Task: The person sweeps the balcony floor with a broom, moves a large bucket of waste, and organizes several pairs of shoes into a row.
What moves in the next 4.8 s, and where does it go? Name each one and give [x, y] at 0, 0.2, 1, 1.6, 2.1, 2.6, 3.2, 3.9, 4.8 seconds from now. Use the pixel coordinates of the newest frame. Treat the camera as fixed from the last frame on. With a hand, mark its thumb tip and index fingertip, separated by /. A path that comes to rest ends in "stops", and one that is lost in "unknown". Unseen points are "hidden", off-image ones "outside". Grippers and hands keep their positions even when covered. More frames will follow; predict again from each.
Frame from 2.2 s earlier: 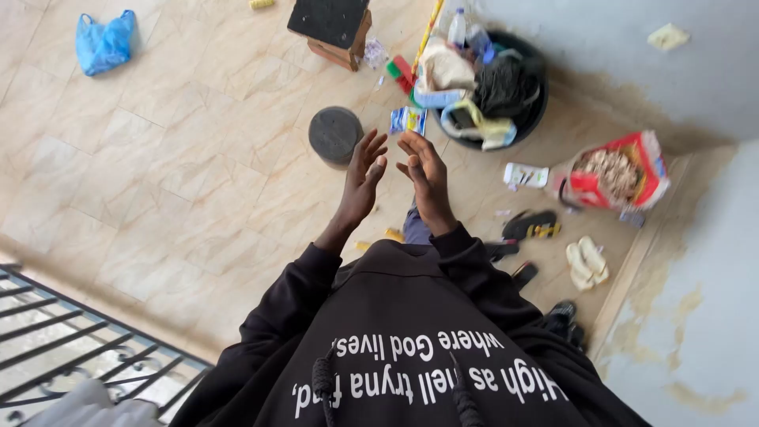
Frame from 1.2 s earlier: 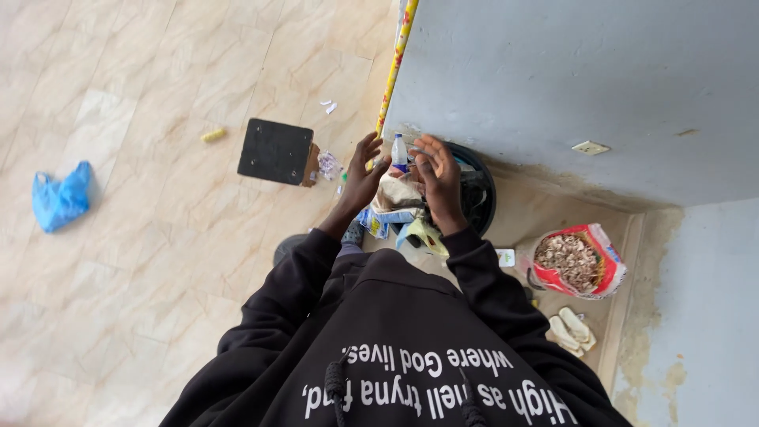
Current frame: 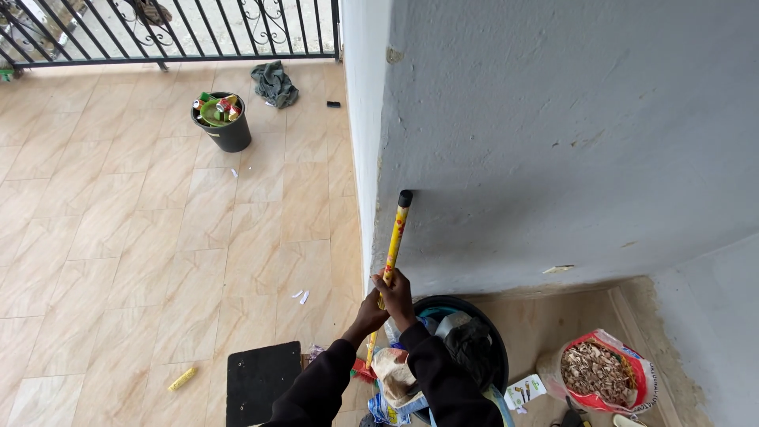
broom with yellow floral handle: [389, 267] [385, 273] [453, 378] outside outside outside outside outside outside
left hand: [397, 304]/[388, 284] [390, 313]/[383, 313] outside outside outside outside outside outside outside
right hand: [374, 276]/[378, 276] [368, 287]/[373, 295] outside outside unknown

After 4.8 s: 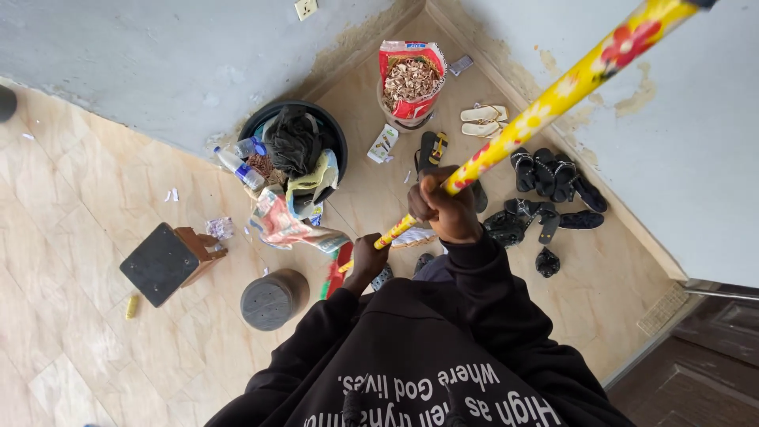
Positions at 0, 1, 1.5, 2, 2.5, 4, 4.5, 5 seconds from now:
broom with yellow floral handle: [397, 230] [528, 154] [607, 87] outside outside [593, 0] [629, 5] [586, 68]
left hand: [390, 239]/[382, 245] [516, 173]/[509, 169] [566, 123]/[568, 112] [570, 7]/[556, 4] outside [585, 50]/[565, 63] [607, 44]/[585, 54] [562, 102]/[542, 109]
right hand: [433, 183]/[441, 203] [582, 115]/[572, 128] [753, 16]/[711, 37] outside outside outside outside outside/[672, 25]

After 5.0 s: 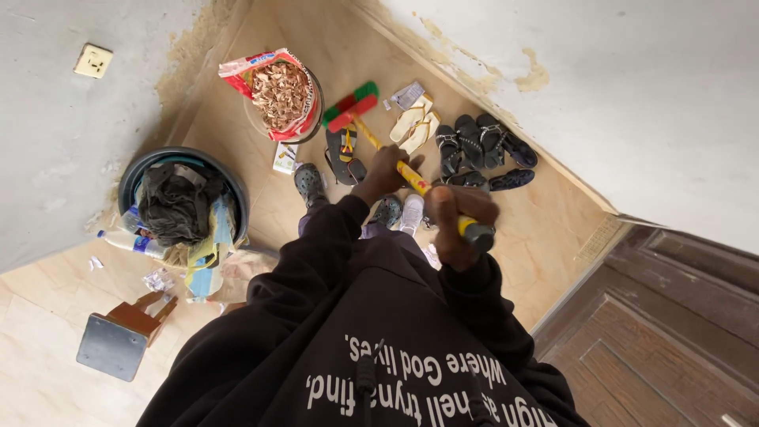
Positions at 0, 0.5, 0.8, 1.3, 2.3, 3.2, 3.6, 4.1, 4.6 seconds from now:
broom with yellow floral handle: [409, 174] [416, 198] [408, 169] [423, 225] [435, 236] [477, 239] [449, 191] [473, 54] [458, 11]
left hand: [421, 159]/[403, 166] [428, 189]/[406, 193] [415, 158]/[409, 152] [437, 230]/[421, 227] [463, 245]/[451, 239] [473, 276]/[472, 270] [464, 232]/[465, 215] [450, 87]/[456, 77] [453, 20]/[455, 14]
right hand: [436, 189]/[444, 220] [459, 300]/[453, 308] [404, 246]/[398, 268] [430, 302]/[419, 324] [488, 372]/[476, 381] [488, 341]/[485, 340] [486, 244]/[483, 256] [459, 7]/[455, 27] outside

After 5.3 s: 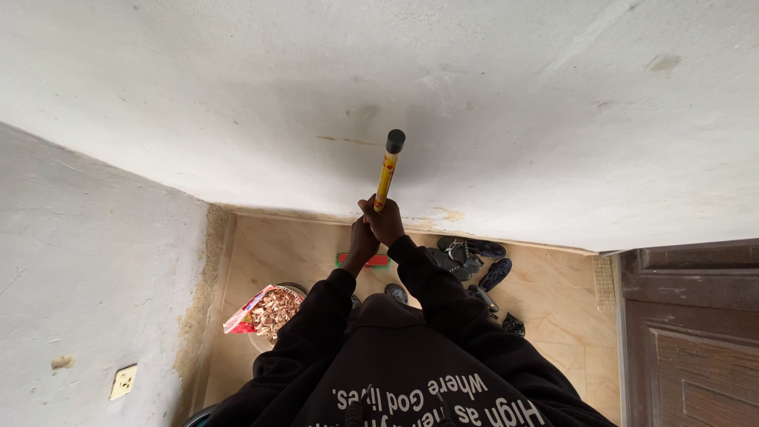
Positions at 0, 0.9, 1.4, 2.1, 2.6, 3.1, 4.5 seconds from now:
bucket with red sack of waste: [273, 312] [273, 312] [273, 312] [273, 312] [273, 312] [278, 322] [273, 413]
left hand: [382, 223]/[378, 221] [365, 216]/[356, 198] [305, 259]/[298, 246] [264, 381]/[255, 389] [253, 351]/[239, 364] [265, 347]/[265, 364] outside
right hand: [360, 202]/[369, 215] [377, 219]/[381, 213] [312, 250]/[307, 242] [270, 326]/[265, 316] [258, 307]/[245, 296] [269, 298]/[261, 280] [259, 376]/[235, 380]

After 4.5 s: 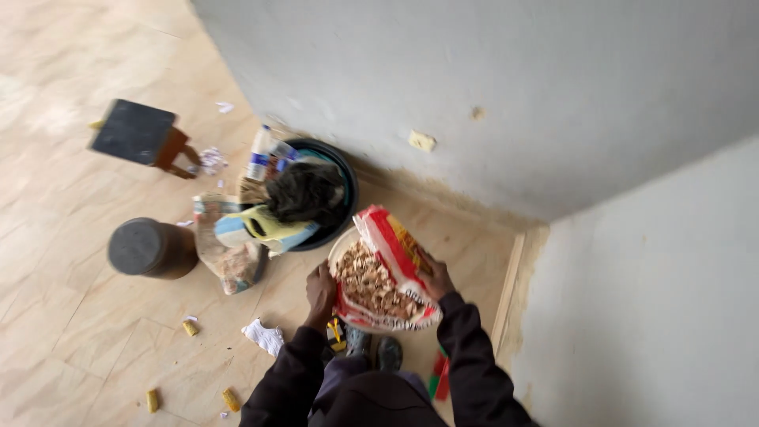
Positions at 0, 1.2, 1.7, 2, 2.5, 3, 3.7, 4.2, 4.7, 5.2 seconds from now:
bucket with red sack of waste: [379, 278] [60, 356] outside outside outside outside outside outside outside outside
left hand: [325, 262]/[327, 261] outside/[0, 425] outside outside outside outside outside outside outside outside
right hand: [416, 270]/[418, 245] [96, 311]/[69, 288] outside outside outside outside outside outside outside outside

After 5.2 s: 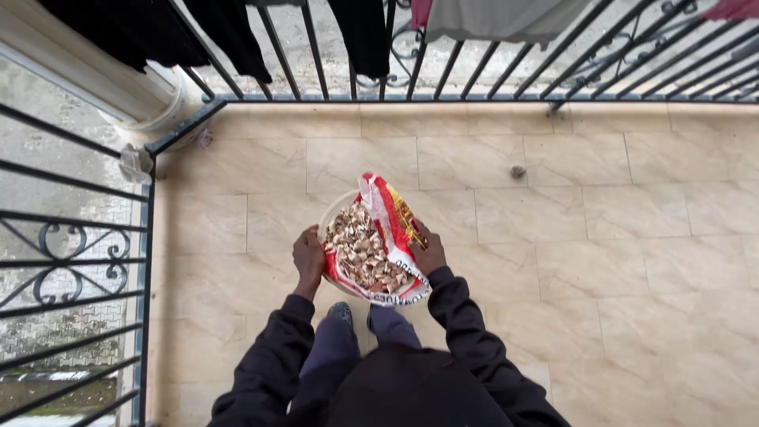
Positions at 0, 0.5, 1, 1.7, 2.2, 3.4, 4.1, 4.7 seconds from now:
bucket with red sack of waste: [369, 246] [370, 212] [368, 198] [369, 195] [374, 197] [374, 197] hidden hidden
left hand: [311, 231]/[316, 227] [327, 200]/[330, 196] [332, 187]/[332, 185] [334, 178]/[332, 181] [392, 197]/[386, 184] outside outside outside
right hand: [411, 244]/[418, 220] [401, 212]/[406, 194] [393, 196]/[398, 181] [390, 189]/[397, 179] [407, 198]/[411, 183] outside outside outside

